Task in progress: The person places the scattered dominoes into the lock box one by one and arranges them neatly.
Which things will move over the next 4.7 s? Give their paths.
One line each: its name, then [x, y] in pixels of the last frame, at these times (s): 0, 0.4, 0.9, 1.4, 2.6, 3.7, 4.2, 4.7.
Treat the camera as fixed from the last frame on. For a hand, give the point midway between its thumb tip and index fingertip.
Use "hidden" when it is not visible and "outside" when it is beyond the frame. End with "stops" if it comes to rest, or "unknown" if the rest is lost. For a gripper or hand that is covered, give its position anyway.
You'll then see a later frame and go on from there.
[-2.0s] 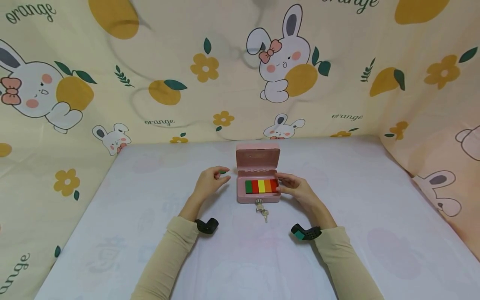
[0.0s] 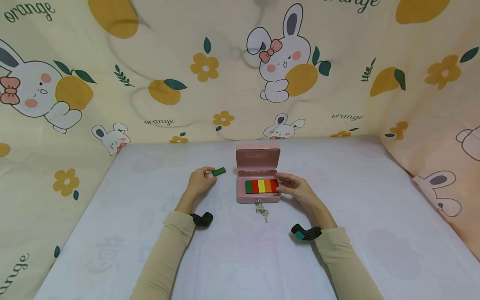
left hand: [220, 174] [220, 177] [223, 178] [224, 176] [225, 175] [226, 175] [228, 177] [230, 178]

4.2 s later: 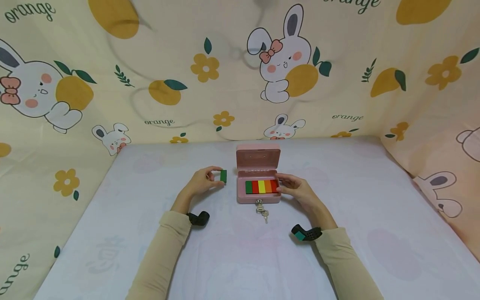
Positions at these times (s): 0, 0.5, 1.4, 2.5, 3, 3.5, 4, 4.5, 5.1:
green domino: [223, 176] [225, 178] [231, 179] [236, 181] [239, 181] [240, 180] [242, 181] stops
left hand: [228, 177] [230, 178] [235, 181] [240, 184] [242, 183] [245, 182] [248, 183] stops

